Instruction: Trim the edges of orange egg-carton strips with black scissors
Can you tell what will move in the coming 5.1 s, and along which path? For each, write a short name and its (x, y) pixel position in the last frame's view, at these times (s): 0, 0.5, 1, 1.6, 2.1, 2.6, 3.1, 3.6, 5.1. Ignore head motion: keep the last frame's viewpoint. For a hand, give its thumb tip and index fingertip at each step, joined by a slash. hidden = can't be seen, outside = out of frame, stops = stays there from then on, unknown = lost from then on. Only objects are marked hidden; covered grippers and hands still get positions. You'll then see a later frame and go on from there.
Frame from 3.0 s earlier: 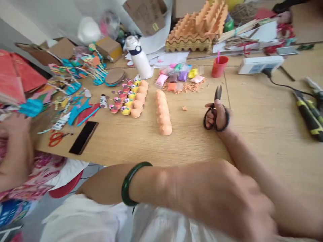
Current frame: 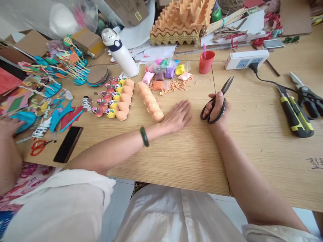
black scissors: (217, 102) (215, 103) (215, 103) (207, 109) (191, 117) (186, 120) (189, 119) (189, 119) (202, 111)
orange egg-carton strip: (151, 101) (151, 101) (153, 98) (181, 129) (165, 129) (157, 126) (160, 129) (161, 130) (157, 146)
left hand: (190, 115)/(191, 104) (152, 101)/(166, 97) (161, 105)/(165, 91) (190, 116)/(185, 114) (176, 112)/(178, 109) (171, 112)/(173, 108) (175, 114)/(173, 110) (176, 115)/(173, 109) (172, 128)/(172, 123)
right hand: (221, 86)/(210, 97) (219, 87)/(209, 97) (219, 87)/(210, 97) (193, 107)/(194, 101) (179, 114)/(180, 112) (184, 111)/(179, 130) (186, 111)/(180, 125) (185, 111)/(186, 129) (211, 86)/(191, 109)

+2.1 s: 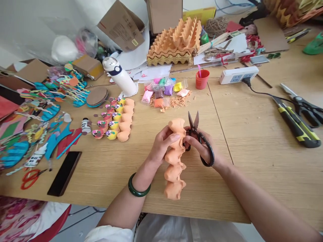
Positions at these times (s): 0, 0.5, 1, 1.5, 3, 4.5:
black scissors: (197, 137) (193, 142) (196, 142) (197, 141) (207, 130) (219, 119)
orange egg-carton strip: (175, 158) (165, 155) (168, 155) (169, 155) (163, 169) (164, 172)
left hand: (181, 134)/(182, 128) (176, 134)/(177, 128) (180, 136)/(177, 130) (182, 137)/(178, 129) (177, 148)/(177, 141) (183, 125)/(192, 120)
right hand: (185, 136)/(184, 131) (191, 134)/(186, 151) (194, 135)/(187, 147) (193, 135)/(194, 150) (213, 106)/(195, 127) (236, 98)/(208, 111)

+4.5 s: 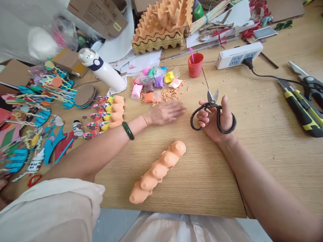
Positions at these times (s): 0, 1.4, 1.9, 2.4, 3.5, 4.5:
black scissors: (213, 112) (196, 124) (200, 124) (185, 138) (177, 145) (176, 146)
orange egg-carton strip: (158, 171) (144, 132) (167, 121) (149, 121) (132, 120) (130, 120)
left hand: (176, 120)/(185, 114) (157, 137)/(177, 122) (168, 133)/(170, 119) (154, 123)/(154, 120) (137, 126)/(143, 116) (134, 126)/(136, 117)
right hand: (232, 86)/(201, 103) (188, 122)/(182, 116) (190, 124)/(187, 115) (172, 149)/(170, 134) (167, 149)/(171, 139) (167, 151)/(172, 140)

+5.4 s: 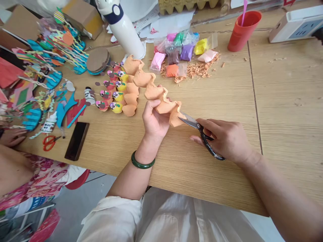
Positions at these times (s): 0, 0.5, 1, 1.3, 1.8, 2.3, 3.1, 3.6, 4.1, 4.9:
black scissors: (202, 131) (201, 132) (200, 132) (199, 133) (200, 134) (203, 134) (203, 135) (204, 133) (207, 135) (206, 136)
orange egg-carton strip: (153, 92) (155, 93) (155, 94) (155, 93) (156, 94) (143, 85) (136, 77) (138, 79) (147, 78) (151, 78)
left hand: (158, 98)/(161, 85) (157, 97)/(162, 85) (156, 97)/(162, 89) (156, 96)/(163, 88) (157, 98)/(163, 89) (162, 102)/(157, 88) (168, 109)/(158, 91) (170, 110)/(158, 92) (180, 107)/(165, 85) (181, 106)/(168, 92)
right hand: (192, 135)/(197, 125) (189, 139)/(198, 129) (188, 142)/(195, 127) (188, 144)/(194, 127) (188, 141)/(196, 131) (188, 141)/(199, 132) (189, 139)/(198, 129) (190, 136)/(202, 132) (191, 134)/(202, 139) (193, 133)/(205, 140)

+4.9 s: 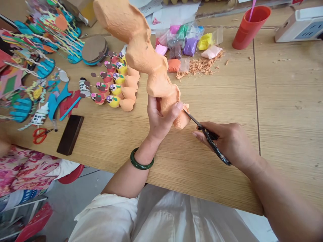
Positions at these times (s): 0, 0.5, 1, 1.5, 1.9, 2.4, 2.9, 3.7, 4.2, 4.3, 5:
black scissors: (206, 135) (204, 134) (209, 133) (213, 130) (212, 133) (209, 136) (212, 133) (215, 130) (215, 131) stops
orange egg-carton strip: (152, 71) (159, 73) (163, 76) (172, 72) (173, 74) (169, 74) (170, 77) (167, 78) (166, 85) (164, 84) (170, 88)
left hand: (183, 103)/(169, 86) (183, 104)/(172, 85) (177, 96)/(177, 89) (191, 108)/(183, 90) (191, 108)/(180, 90) (192, 106)/(180, 96) (191, 107)/(184, 99) (184, 98)/(185, 95) (176, 94)/(184, 95) (178, 95)/(185, 94) (186, 96)/(194, 98)
right hand: (194, 131)/(205, 139) (192, 131)/(204, 137) (194, 129)/(204, 135) (195, 130)/(203, 136) (194, 132)/(204, 137) (192, 129)/(211, 140) (192, 129)/(206, 142) (195, 132)/(203, 137) (194, 137)/(201, 131) (194, 138)/(201, 131) (194, 135)/(203, 127)

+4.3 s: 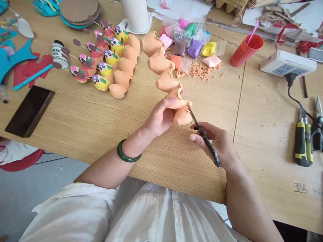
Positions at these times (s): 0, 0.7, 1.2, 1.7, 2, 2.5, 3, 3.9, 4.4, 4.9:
black scissors: (203, 134) (205, 136) (205, 134) (201, 133) (200, 134) (204, 139) (207, 130) (195, 130) (196, 131) (206, 129)
orange egg-carton strip: (167, 81) (172, 87) (174, 89) (177, 91) (178, 93) (179, 93) (167, 81) (155, 66) (155, 69) (158, 73)
left hand: (179, 96)/(184, 95) (187, 99)/(191, 102) (185, 100)/(191, 102) (188, 101)/(195, 107) (184, 98)/(193, 106) (184, 99)/(193, 108) (175, 93)/(182, 98) (181, 94)/(183, 83) (179, 103)/(176, 91) (176, 101)/(179, 93)
right hand: (185, 138)/(190, 132) (186, 136)/(193, 129) (188, 133)/(196, 136) (184, 134)/(194, 129) (184, 133)/(193, 136) (207, 116)/(185, 139) (193, 128)/(193, 124) (191, 130)/(192, 127) (190, 129)/(192, 131) (194, 125)/(192, 129)

